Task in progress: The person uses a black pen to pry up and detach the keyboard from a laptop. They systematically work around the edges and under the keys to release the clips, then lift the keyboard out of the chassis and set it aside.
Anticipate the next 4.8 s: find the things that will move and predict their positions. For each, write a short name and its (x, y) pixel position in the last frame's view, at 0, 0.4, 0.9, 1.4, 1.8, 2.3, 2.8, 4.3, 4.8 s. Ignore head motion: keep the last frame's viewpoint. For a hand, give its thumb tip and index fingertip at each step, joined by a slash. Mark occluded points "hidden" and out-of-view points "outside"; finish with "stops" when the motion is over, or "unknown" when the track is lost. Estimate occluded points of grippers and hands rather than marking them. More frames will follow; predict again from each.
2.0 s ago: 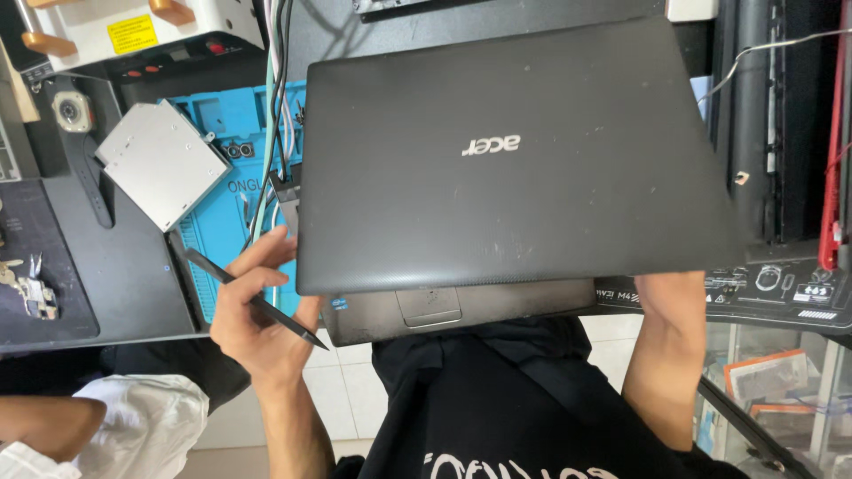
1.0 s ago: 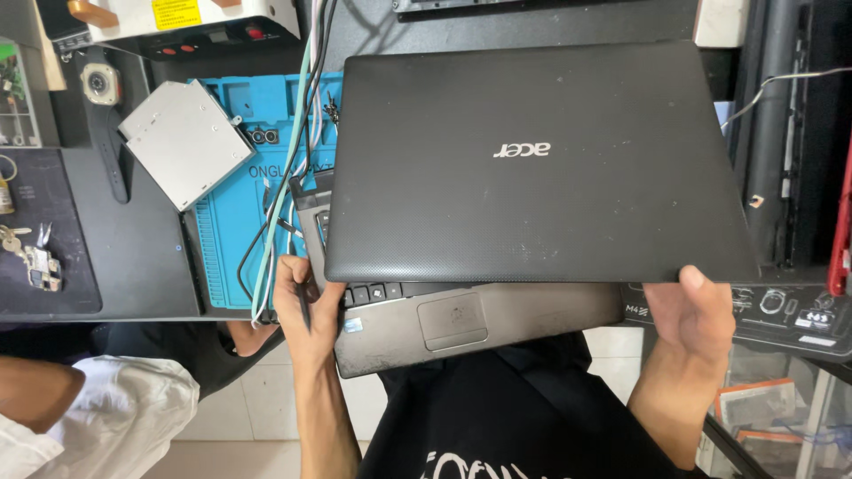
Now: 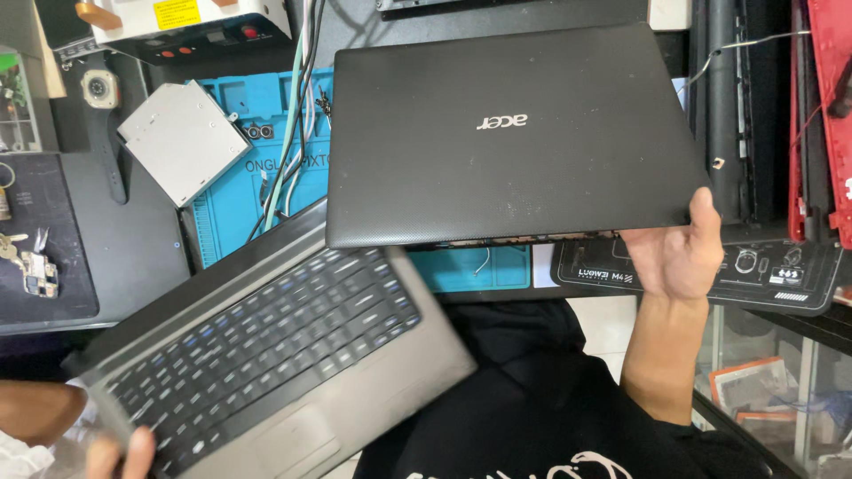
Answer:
black pen-shaped pry tool: hidden hidden (142, 278) (255, 198) (255, 210) (285, 233) (331, 214) (281, 184) (234, 179)
black Acer laptop: (510, 136) (515, 149) (645, 148) (575, 102) (518, 65) stops
gray palmrest top case with touchpad: (273, 359) (138, 352) (387, 201) (475, 171) (467, 184) (483, 225) (459, 244) (460, 248) (463, 241)
black laptop keyboard: (264, 359) (125, 344) (368, 177) (474, 137) (465, 156) (483, 206) (479, 235) (469, 217) (429, 163)
left hand: (161, 410)/(159, 415) (109, 406)/(104, 417) (195, 233)/(173, 257) (312, 152)/(273, 179) (309, 166)/(277, 191) (331, 195)/(292, 210) (404, 225)/(346, 210) (324, 155)/(285, 175) (277, 132)/(248, 165)
right hand: (706, 191)/(649, 160) (651, 223)/(628, 191) (620, 245)/(599, 224) (623, 271)/(602, 266) (621, 280)/(598, 278) (646, 232)/(612, 217) (626, 254)/(593, 236) (611, 258)/(587, 242) (628, 238)/(580, 222)

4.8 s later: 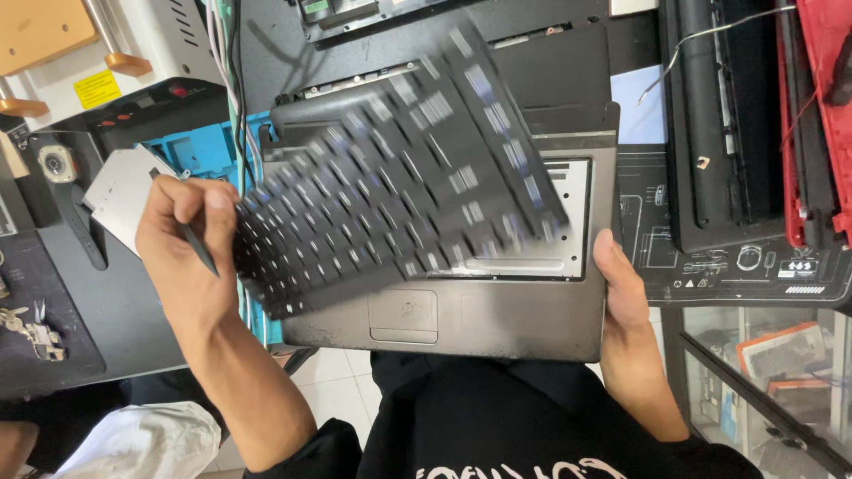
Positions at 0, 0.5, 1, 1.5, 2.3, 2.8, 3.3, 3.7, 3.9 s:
black pen-shaped pry tool: (194, 241) (307, 246) (206, 265) (254, 258) (262, 173) (264, 143) (256, 139) (260, 229) (277, 242)
black Acer laptop: (532, 87) (532, 87) (532, 87) (532, 87) (532, 87) (532, 87) (532, 87) (532, 87) (463, 181)
gray palmrest top case with touchpad: (446, 253) (436, 248) (454, 238) (457, 160) (455, 65) (461, 39) (462, 32) (472, 47) (472, 47)
black laptop keyboard: (393, 186) (440, 279) (456, 269) (467, 159) (459, 49) (464, 14) (468, 6) (475, 23) (475, 23)
left hand: (231, 187)/(207, 225) (340, 216)/(304, 231) (258, 225)/(226, 254) (314, 243)/(267, 256) (304, 140)/(266, 163) (293, 106)/(271, 133) (294, 111)/(275, 133) (287, 200)/(270, 218) (308, 213)/(291, 232)
right hand: (605, 232)/(557, 220) (592, 244)/(543, 220) (601, 251)/(577, 213) (628, 134)/(606, 127) (617, 68)/(617, 7) (634, 24)/outside (624, 31)/outside (603, 133)/(640, 60) (588, 164)/(615, 99)

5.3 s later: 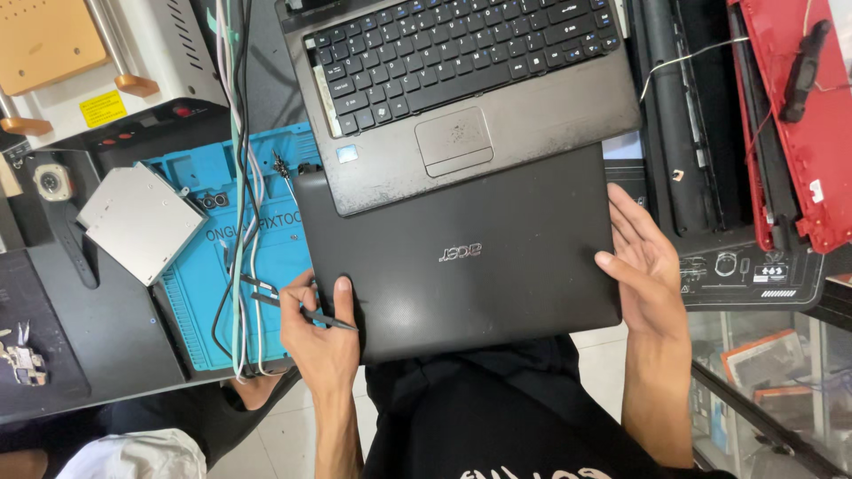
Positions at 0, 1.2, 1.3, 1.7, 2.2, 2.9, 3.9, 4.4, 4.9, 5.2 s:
black pen-shaped pry tool: (304, 311) (286, 164) (285, 160) (275, 156) (251, 163) (350, 105) hidden hidden outside outside
gray palmrest top case with touchpad: (459, 77) (447, 55) (445, 52) (444, 58) (448, 83) (566, 119) (778, 155) (765, 152) (776, 114) (776, 114)
black laptop keyboard: (463, 56) (452, 36) (449, 33) (452, 41) (456, 56) (579, 104) (825, 152) (803, 154) (834, 100) (834, 100)
left hand: (343, 282)/(317, 309) (324, 143)/(295, 153) (322, 143)/(292, 156) (313, 140)/(284, 152) (286, 142)/(258, 158) (383, 59)/(351, 78) outside unknown
right hand: (596, 260)/(610, 188) (566, 60)/outside (562, 58)/outside (572, 76)/outside (596, 130)/(618, 64) (676, 268)/(739, 200) (795, 292)/(844, 280) (792, 271)/(830, 259) outside (822, 315)/(809, 324)

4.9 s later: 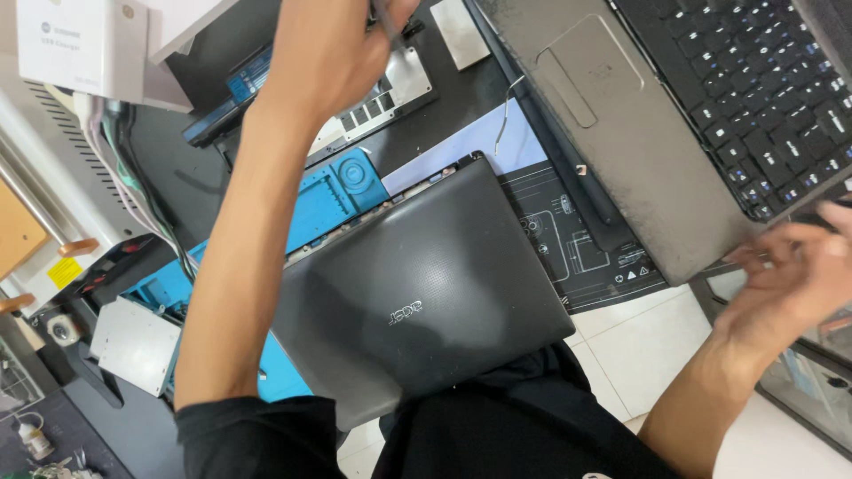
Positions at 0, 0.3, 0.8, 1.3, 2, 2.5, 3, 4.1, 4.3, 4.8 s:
black pen-shaped pry tool: (390, 27) (274, 114) (253, 163) (290, 406) (296, 411) (288, 403) (275, 363) (216, 383) (231, 378) (231, 378)
black Acer laptop: (410, 303) (410, 303) (410, 303) (408, 314) (408, 315) (407, 307) (382, 266) (375, 266) stops
left hand: (373, 41)/(361, 36) (323, 147)/(285, 127) (275, 182)/(247, 182) (280, 383)/(266, 405) (289, 392)/(277, 418) (283, 386)/(274, 409) (271, 351)/(255, 376) (193, 423)/(191, 387) (185, 416)/(166, 381) (374, 381)/(350, 351)
right hand: (811, 262)/(819, 233) (751, 299)/(749, 306) (474, 255)/(489, 212) (484, 274)/(503, 213) (503, 295)/(517, 217) (510, 276)/(527, 193) (483, 225)/(498, 156) (472, 240)/(483, 192) (474, 241)/(486, 194) (479, 244)/(488, 196)

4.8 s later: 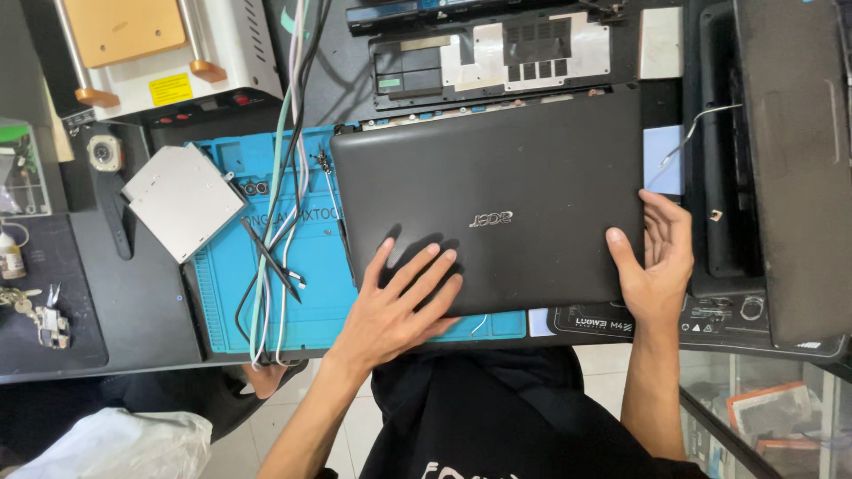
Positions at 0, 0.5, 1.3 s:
left hand: (455, 316)/(454, 278) (453, 317)/(446, 298) (452, 315)/(447, 298)
right hand: (609, 233)/(644, 194) (676, 248)/(661, 220) (514, 322)/(503, 314)

